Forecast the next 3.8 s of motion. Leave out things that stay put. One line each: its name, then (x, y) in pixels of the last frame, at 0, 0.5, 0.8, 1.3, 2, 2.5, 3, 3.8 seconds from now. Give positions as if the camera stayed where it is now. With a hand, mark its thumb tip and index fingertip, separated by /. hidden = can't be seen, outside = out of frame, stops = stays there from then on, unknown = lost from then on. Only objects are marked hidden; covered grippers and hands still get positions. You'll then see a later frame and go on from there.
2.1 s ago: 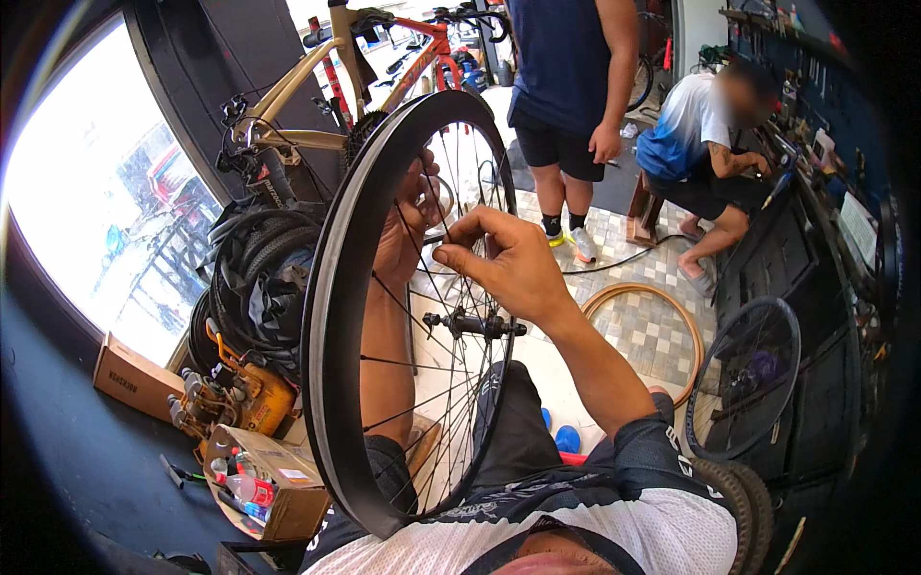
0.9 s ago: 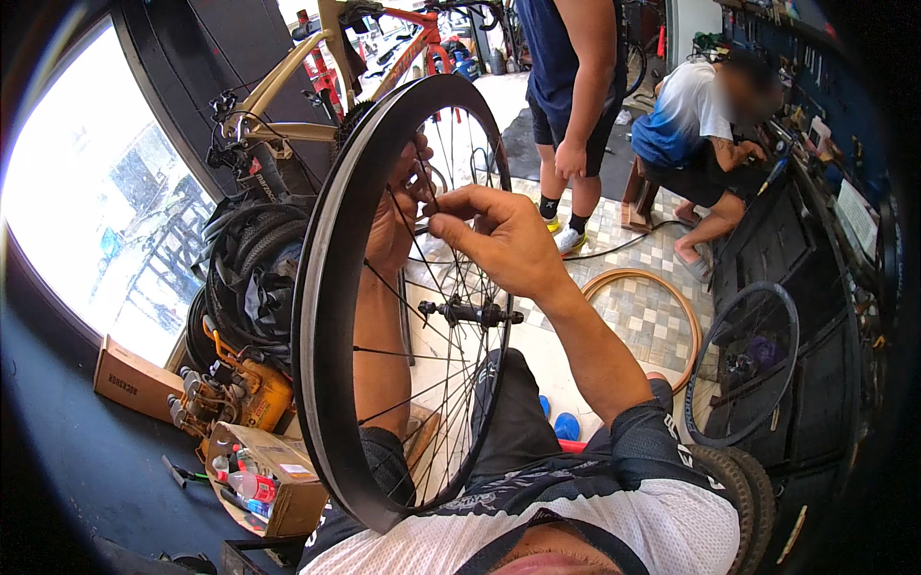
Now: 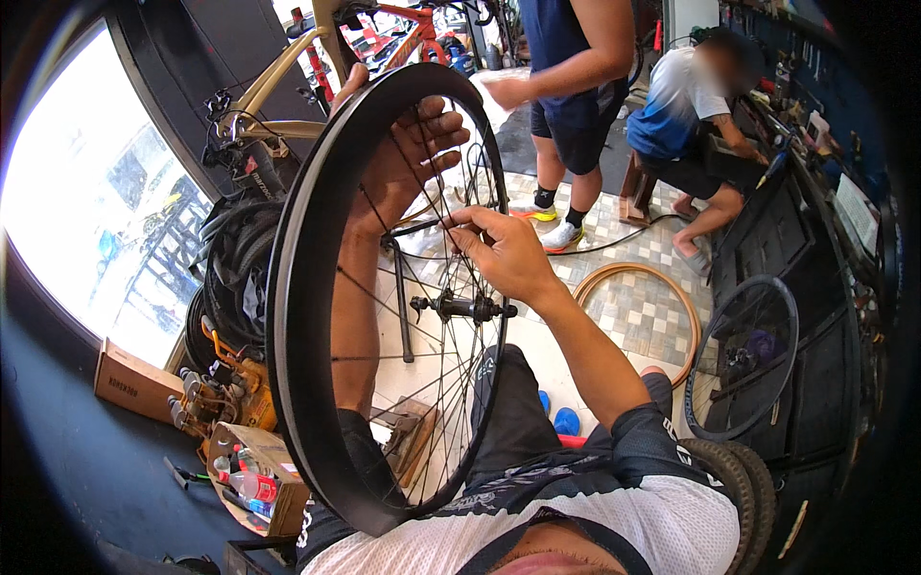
black deep-rim bicycle wheel: (406, 299) (436, 284) (433, 281) (433, 284) (433, 284) (433, 284) (430, 284) (429, 293)
thin black spoke: (443, 223) (464, 257) (450, 262) (447, 269) (447, 272) (446, 275) (437, 271) (403, 309)
left hand: (345, 70)/(441, 100) (271, 244)/(422, 222) (355, 249)/(394, 211) (377, 247)/(373, 205) (379, 251)/(385, 217) (368, 264)/(374, 207) (369, 261)/(380, 228) (310, 319)/(303, 265)
right hand: (449, 236)/(448, 226) (464, 269)/(467, 252) (459, 276)/(465, 263) (458, 281)/(462, 268) (458, 285)/(460, 272) (445, 291)/(459, 279) (436, 284)/(461, 284) (414, 315)/(441, 308)

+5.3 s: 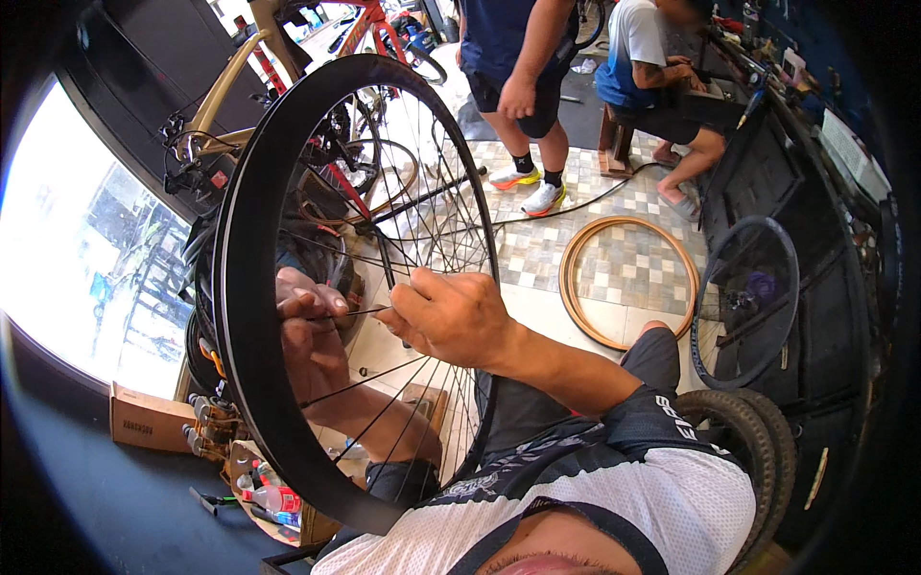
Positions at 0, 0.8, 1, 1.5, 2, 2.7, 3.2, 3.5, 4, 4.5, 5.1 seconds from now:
black deep-rim bicycle wheel: (374, 298) (380, 295) (377, 297) (370, 298) (369, 297) (379, 293) (381, 293) (382, 296) (392, 289) (380, 298) (383, 302)
thin black spoke: (366, 312) (375, 320) (372, 318) (382, 257) (381, 247) (373, 245) (376, 247) (373, 248) (369, 143) (366, 141) (561, 231)
left hand: (300, 333)/(288, 305) (311, 341)/(291, 293) (310, 349)/(286, 302) (303, 336)/(272, 290) (314, 317)/(273, 273) (290, 221)/(302, 184) (305, 198)/(331, 189) (295, 191)/(327, 197) (323, 151)/(350, 162) (342, 142)/(363, 134) (416, 235)/(429, 237)
right hand: (383, 314)/(411, 309) (393, 322)/(418, 314) (394, 306)/(420, 305) (396, 265)/(409, 252) (394, 260)/(407, 242) (383, 250)/(415, 253) (390, 259)/(423, 262) (386, 259)/(417, 262) (363, 145)/(379, 139) (356, 113)/(373, 119) (635, 184)/(634, 193)

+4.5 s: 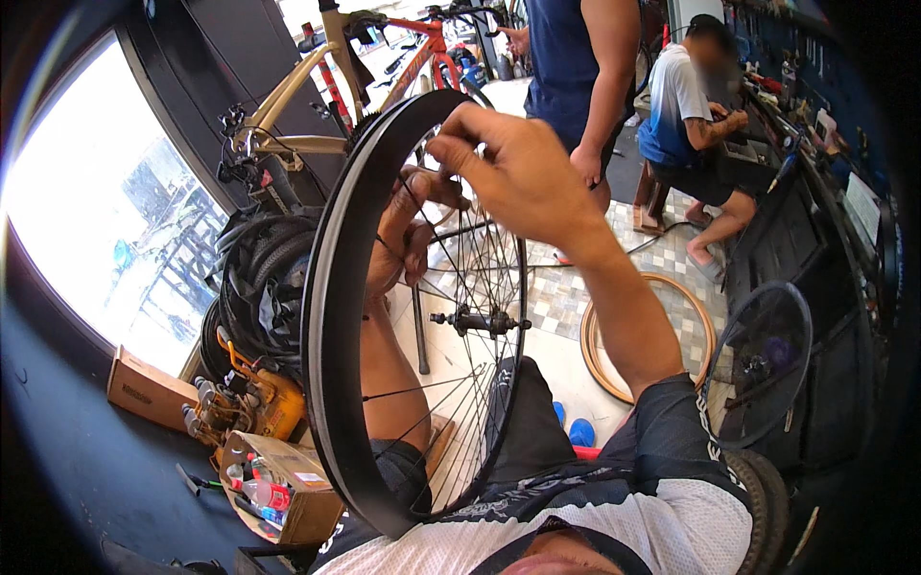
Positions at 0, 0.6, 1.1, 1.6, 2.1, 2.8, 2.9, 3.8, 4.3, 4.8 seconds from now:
thin black spoke: (439, 172) (595, 280) (574, 332) (554, 326) (482, 310) (458, 292) (458, 291) (408, 306) (464, 299) (423, 318)
small black spoke wrench: hidden (681, 296) (654, 340) (632, 339) hidden hidden hidden hidden hidden (552, 328)
left hand: (418, 169)/(435, 165) (460, 265)/(471, 269) (430, 275)/(459, 278) (432, 286)/(460, 275) (445, 282)/(458, 281) (424, 266)/(432, 269) (417, 265)/(424, 269) (367, 278)/(375, 287) (449, 300)/(445, 303) (299, 307)/(309, 259)
right hand: (437, 146)/(447, 154) (667, 244)/(666, 253) (630, 350)/(636, 350) (606, 343)/(608, 349) (523, 329)/(543, 322) (498, 287)/(516, 285) (497, 292)/(517, 289) (495, 304)/(505, 297) (498, 316)/(488, 298) (522, 285)/(498, 288)

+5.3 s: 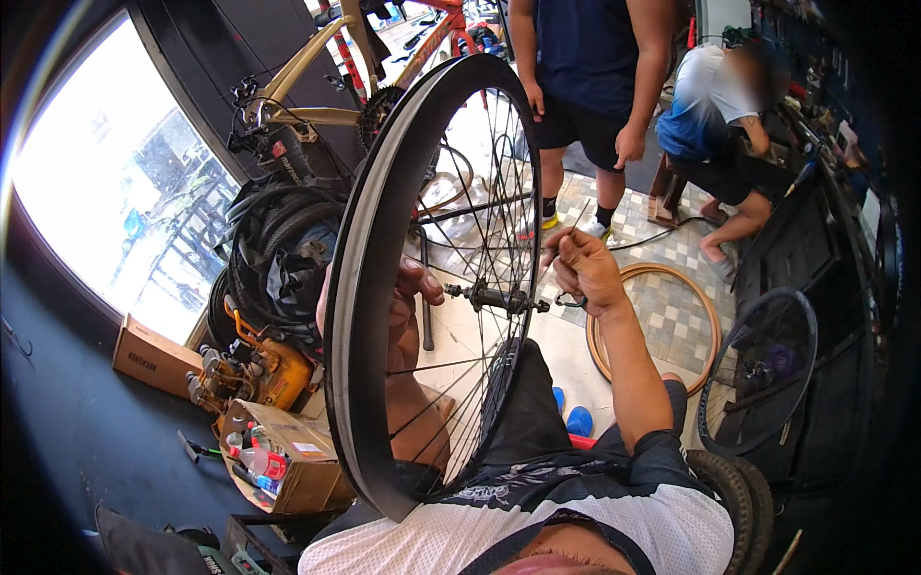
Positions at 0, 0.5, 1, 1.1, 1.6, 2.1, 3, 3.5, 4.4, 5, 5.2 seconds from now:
black deep-rim bicycle wheel: (443, 290) (436, 290) (434, 291) (437, 291) (445, 293) (439, 290) (439, 288) (435, 290) (425, 292) stops
thin black spoke: (429, 295) hidden hidden hidden (429, 299) (417, 306) (414, 298) (411, 304) (425, 243) (410, 243) (416, 241)
left hand: (379, 319)/(383, 260) (383, 309)/(381, 275) (388, 293)/(387, 262) (394, 297)/(390, 268) (400, 301)/(403, 267) (382, 316)/(382, 280) (382, 310)/(389, 277) (378, 309)/(385, 276) (367, 228)/(370, 176) (376, 217)/(357, 178) (395, 212)/(366, 173)
right hand: (564, 237)/(543, 238) (515, 286)/(497, 260) (464, 317)/(443, 284) (463, 318)/(444, 284) (442, 325)/(452, 294) (433, 325)/(435, 295) (426, 312)/(430, 289) (422, 326)/(427, 299) (440, 250)/(444, 199) (431, 265)/(425, 246) (432, 263)/(428, 245)

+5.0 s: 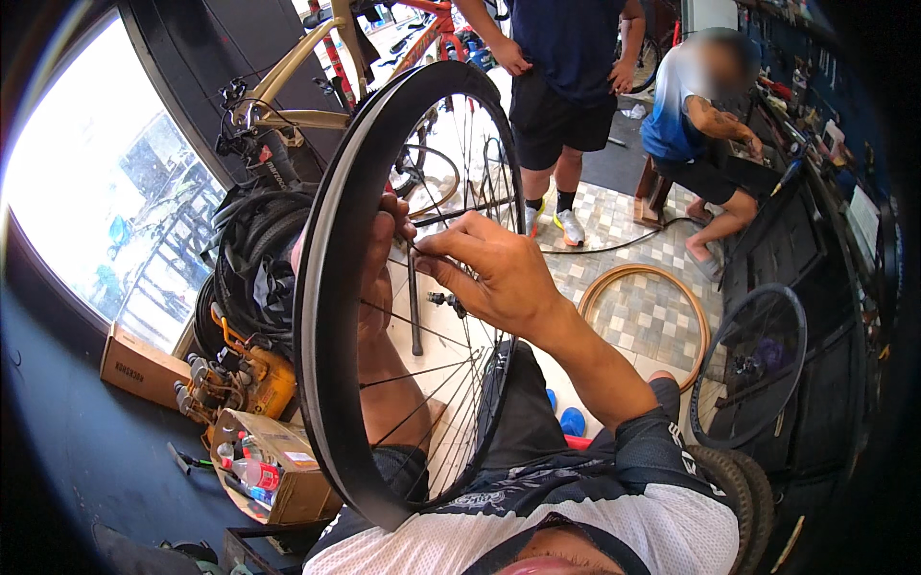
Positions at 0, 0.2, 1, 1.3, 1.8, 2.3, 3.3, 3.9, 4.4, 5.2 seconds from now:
thin black spoke: (412, 246) (418, 244) (425, 245) (418, 244) (431, 226) (431, 222) (428, 254) (436, 250) (422, 260) (420, 246)
left hand: (378, 220)/(358, 179) (398, 214)/(368, 174) (421, 207)/(384, 160) (386, 217)/(376, 178) (358, 188)/(378, 137) (386, 220)/(392, 166) (407, 219)/(390, 173) (291, 255)/(301, 227) (388, 246)/(379, 213) (392, 216)/(406, 209)
right hand: (431, 269)/(425, 249) (432, 266)/(428, 248) (435, 266)/(438, 243) (430, 266)/(435, 249) (456, 234)/(467, 204) (445, 243)/(437, 210) (423, 271)/(446, 269) (456, 258)/(458, 212) (438, 262)/(431, 238) (444, 263)/(430, 227)

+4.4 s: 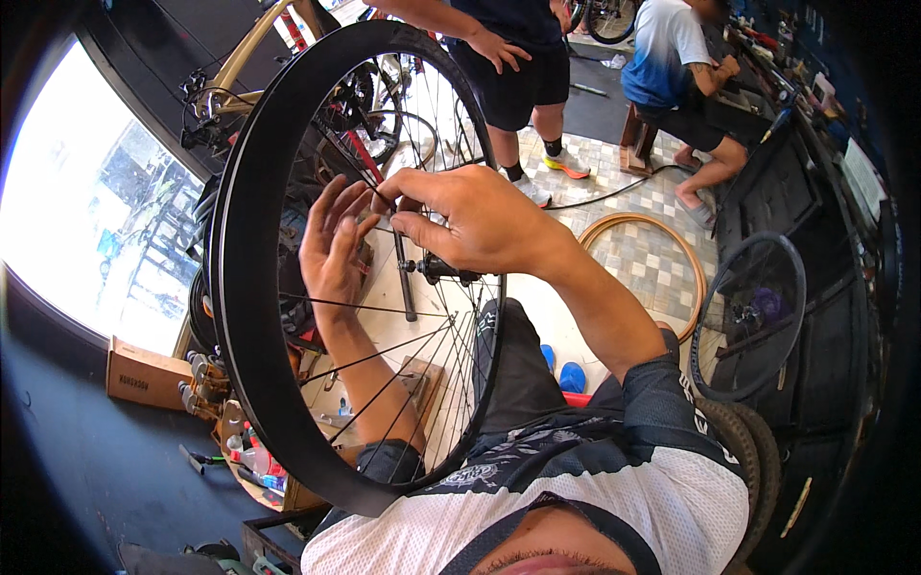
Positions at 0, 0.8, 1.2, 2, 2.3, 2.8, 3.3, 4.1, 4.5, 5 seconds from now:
thin black spoke: (383, 223) (384, 209) (380, 205) (378, 199) (379, 202) (398, 205) (397, 207) (391, 217) (382, 210) (402, 207)
left hand: (351, 213)/(342, 180) (353, 181)/(368, 173) (327, 190)/(349, 182) (345, 171)/(355, 170) (346, 176)/(354, 178) (407, 154)/(406, 159) (432, 197)/(411, 179) (399, 216)/(365, 189) (378, 199)/(341, 170) (408, 180)/(403, 169)
right hand: (399, 223)/(390, 199) (406, 224)/(389, 187) (408, 223)/(393, 186) (411, 224)/(393, 189) (414, 223)/(395, 187) (412, 224)/(389, 190) (416, 230)/(388, 190) stops

